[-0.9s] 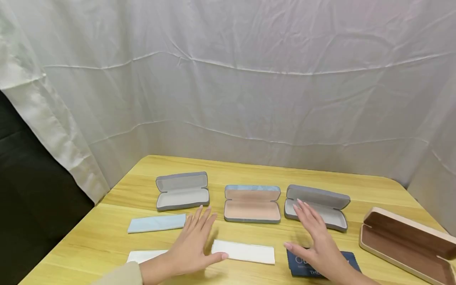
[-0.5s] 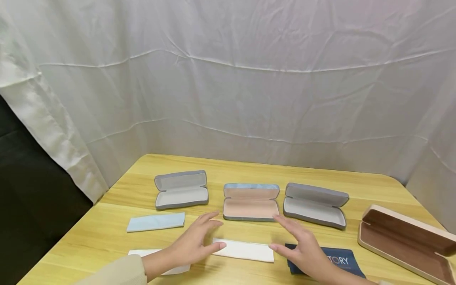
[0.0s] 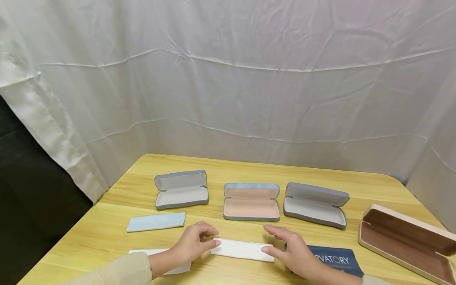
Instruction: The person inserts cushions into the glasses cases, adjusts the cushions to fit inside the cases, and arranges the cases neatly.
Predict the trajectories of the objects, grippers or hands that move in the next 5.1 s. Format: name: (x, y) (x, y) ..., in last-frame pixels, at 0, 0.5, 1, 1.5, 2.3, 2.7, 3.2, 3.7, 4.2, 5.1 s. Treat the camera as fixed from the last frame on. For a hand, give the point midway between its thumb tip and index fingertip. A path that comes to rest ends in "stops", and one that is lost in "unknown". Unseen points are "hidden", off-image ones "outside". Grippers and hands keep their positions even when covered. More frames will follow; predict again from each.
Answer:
folded white cloth: (242, 249) (242, 250) (242, 250) (241, 250) (234, 235) (225, 224) (210, 211) (197, 200) (188, 196) (179, 196)
left hand: (222, 239) (221, 242) (218, 243) (216, 243) (210, 230) (201, 223) (186, 211) (175, 201) (167, 196) (157, 197)
right hand: (263, 236) (261, 245) (261, 248) (266, 252) (260, 236) (251, 222) (237, 207) (224, 197) (215, 192) (204, 190)

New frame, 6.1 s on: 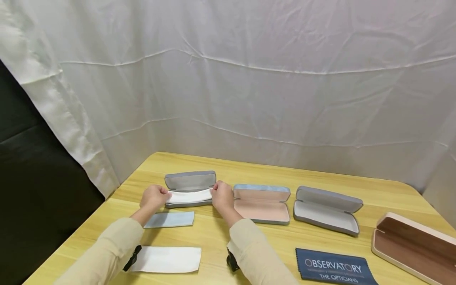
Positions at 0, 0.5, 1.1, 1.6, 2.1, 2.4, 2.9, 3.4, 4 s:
right hand: (213, 190) (212, 189) (218, 186) (213, 186) (212, 190) (210, 187) (209, 176) (204, 176) (203, 177)

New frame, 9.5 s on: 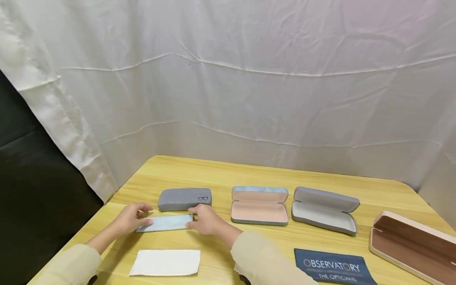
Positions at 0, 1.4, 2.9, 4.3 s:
folded light blue cloth: (165, 223) (165, 226) (183, 213) (230, 215)
left hand: (154, 217) (152, 225) (167, 215) (210, 214)
right hand: (188, 217) (193, 226) (210, 209) (256, 210)

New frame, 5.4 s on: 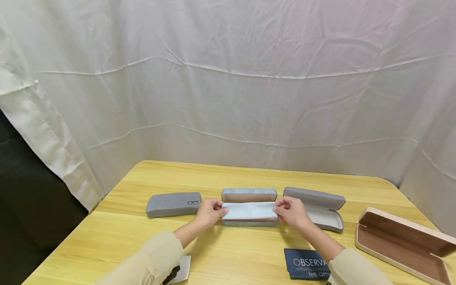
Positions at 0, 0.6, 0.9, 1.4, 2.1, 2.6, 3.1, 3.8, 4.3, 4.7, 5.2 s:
blue glasses case with pink lining: (249, 202) (249, 202) (249, 202) (249, 202) (249, 202) (250, 207) (246, 208) stops
right hand: (275, 208) (276, 210) (275, 211) (276, 210) (278, 195) (273, 193) (270, 195) (261, 190) (257, 193) stops

